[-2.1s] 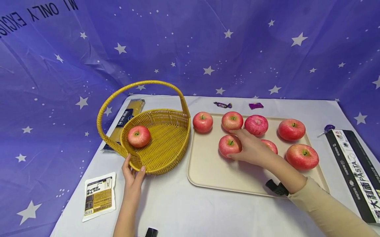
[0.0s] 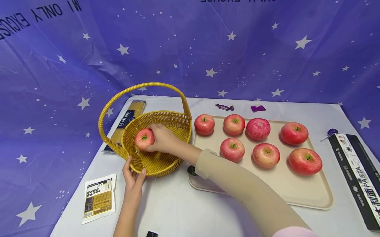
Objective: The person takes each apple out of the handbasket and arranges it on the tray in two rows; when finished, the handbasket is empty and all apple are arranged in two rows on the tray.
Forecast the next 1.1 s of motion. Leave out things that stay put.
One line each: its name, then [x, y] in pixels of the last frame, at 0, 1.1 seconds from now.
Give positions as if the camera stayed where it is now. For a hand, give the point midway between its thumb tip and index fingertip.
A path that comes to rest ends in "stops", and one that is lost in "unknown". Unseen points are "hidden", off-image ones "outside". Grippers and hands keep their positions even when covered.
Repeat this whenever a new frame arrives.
red apple: [145, 140] [200, 147]
right hand: [144, 139] [202, 146]

